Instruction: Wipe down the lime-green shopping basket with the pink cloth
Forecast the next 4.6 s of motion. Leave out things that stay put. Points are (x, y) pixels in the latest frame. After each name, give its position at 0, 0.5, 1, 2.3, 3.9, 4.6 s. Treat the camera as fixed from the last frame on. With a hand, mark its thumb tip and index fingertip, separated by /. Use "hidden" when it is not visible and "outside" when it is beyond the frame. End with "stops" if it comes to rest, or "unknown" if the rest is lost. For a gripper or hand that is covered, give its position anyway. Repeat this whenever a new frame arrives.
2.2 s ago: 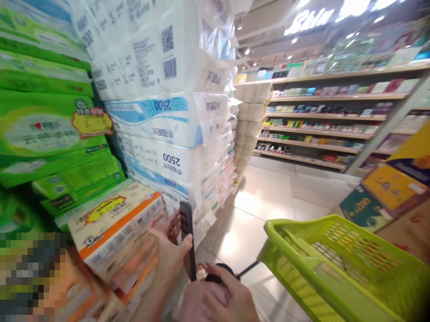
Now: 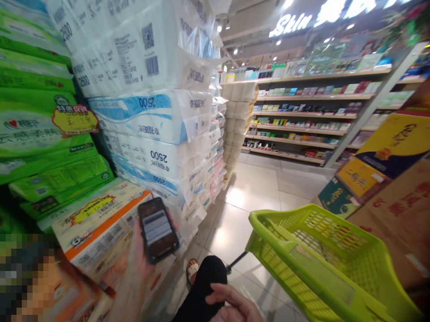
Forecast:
lime-green shopping basket cart: (322, 261) (322, 261) (332, 251) (390, 265) (328, 245) (304, 229)
pink cloth: (227, 316) (372, 294) (328, 274) (359, 278) (410, 301) (411, 273)
right hand: (216, 309)/(206, 285) (368, 303)/(389, 308) (334, 292)/(331, 288) (353, 282)/(363, 272) outside/(419, 312) outside

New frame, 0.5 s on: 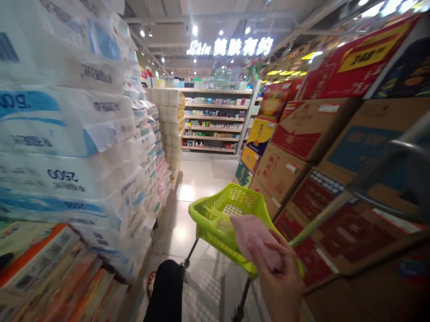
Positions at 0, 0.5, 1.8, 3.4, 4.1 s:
lime-green shopping basket cart: (232, 222) (238, 219) (262, 214) (236, 214) (223, 209)
pink cloth: (254, 240) (238, 237) (252, 230) (271, 232) (270, 214)
right hand: (253, 247)/(261, 244) (242, 248)/(241, 245) (250, 234)/(254, 225) (281, 251)/(275, 236) (282, 216)/(287, 205)

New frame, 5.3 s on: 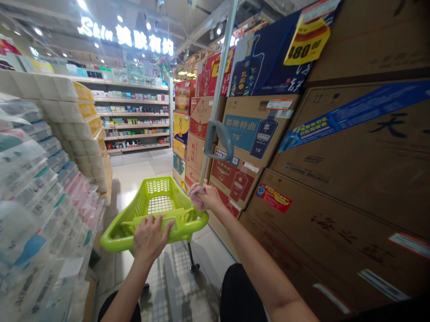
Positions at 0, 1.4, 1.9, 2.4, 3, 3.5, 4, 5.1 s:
lime-green shopping basket cart: (159, 208) (157, 208) (162, 206) (162, 207) (164, 208) (171, 208) (177, 209) (181, 210)
pink cloth: (197, 195) (189, 205) (203, 215) (206, 222) (211, 213) (238, 218) (218, 208) (222, 211)
left hand: (172, 222)/(162, 219) (153, 222)/(147, 225) (169, 216)/(161, 220) (173, 218)/(165, 221) (181, 218)/(173, 219) (165, 237)/(164, 218) (176, 235)/(174, 216) (189, 240)/(181, 236)
right hand: (196, 192)/(195, 189) (195, 212)/(186, 211) (197, 214)/(191, 214) (187, 211)/(186, 219) (203, 224)/(210, 217) (232, 213)/(232, 214) (217, 209)/(217, 203) (215, 220)/(219, 211)

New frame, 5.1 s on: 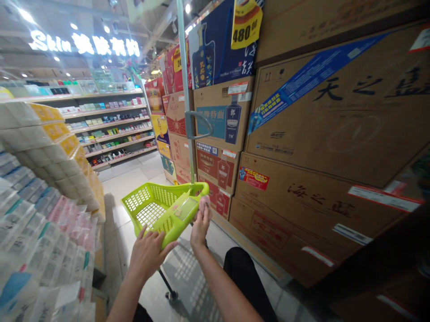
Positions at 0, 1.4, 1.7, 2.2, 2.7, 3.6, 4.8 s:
lime-green shopping basket cart: (163, 213) (146, 232) (146, 230) (146, 228) (152, 221) (155, 223) (159, 230)
pink cloth: (204, 205) (178, 212) (177, 214) (172, 241) (189, 217) (204, 200) (183, 191)
left hand: (174, 240)/(168, 238) (189, 251)/(163, 233) (188, 250)/(154, 235) (182, 241)/(156, 228) (167, 247)/(169, 243) (167, 251)/(164, 253) (189, 272)/(182, 261)
right hand: (198, 215)/(202, 204) (168, 207)/(172, 206) (178, 219)/(178, 222) (181, 241)/(177, 242) (195, 235)/(180, 224) (207, 210)/(203, 196) (185, 198)/(180, 197)

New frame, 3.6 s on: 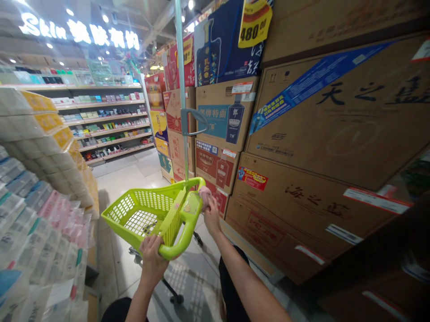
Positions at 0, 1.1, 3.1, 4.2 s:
lime-green shopping basket cart: (155, 219) (159, 226) (153, 224) (147, 228)
pink cloth: (204, 197) (184, 187) (186, 189) (171, 236)
left hand: (167, 247)/(164, 249) (190, 268)/(183, 258) (192, 192)/(193, 195) (166, 247)/(171, 240)
right hand: (207, 207)/(204, 193) (186, 195)/(181, 194) (204, 214)/(199, 198) (197, 211)/(195, 196)

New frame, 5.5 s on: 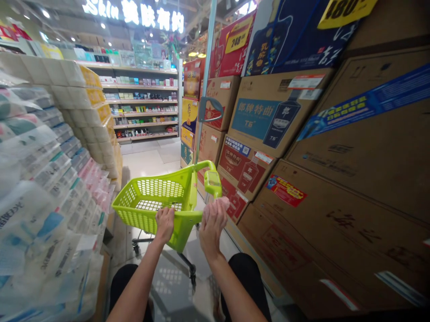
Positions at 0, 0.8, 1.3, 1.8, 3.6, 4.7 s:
lime-green shopping basket cart: (165, 202) (171, 208) (172, 207) (170, 208) (165, 211) (180, 208)
pink cloth: (219, 207) (218, 217) (226, 211) (235, 205) (215, 210) (216, 189)
left hand: (172, 210)/(177, 211) (193, 209)/(200, 214) (196, 207)/(203, 211) (197, 207)/(201, 209) (197, 206)/(194, 212) (185, 224)/(185, 214)
right hand: (206, 213)/(210, 200) (204, 223)/(207, 211) (220, 217)/(231, 210) (231, 208)/(239, 204) (213, 209)/(218, 202) (215, 200)/(211, 196)

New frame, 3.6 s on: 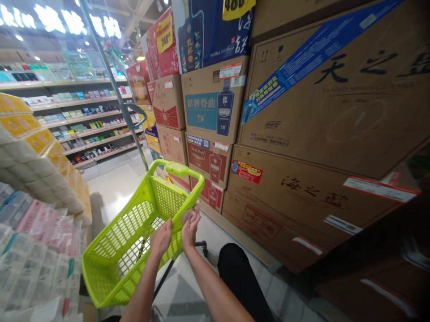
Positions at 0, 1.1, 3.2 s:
lime-green shopping basket cart: (138, 237) (153, 227) (148, 221)
pink cloth: (190, 216) (184, 194) (143, 261)
left hand: (171, 219)/(172, 224) (161, 245)/(161, 232) (114, 288)/(117, 267)
right hand: (188, 215)/(191, 207) (186, 207)/(182, 203) (152, 271)/(144, 267)

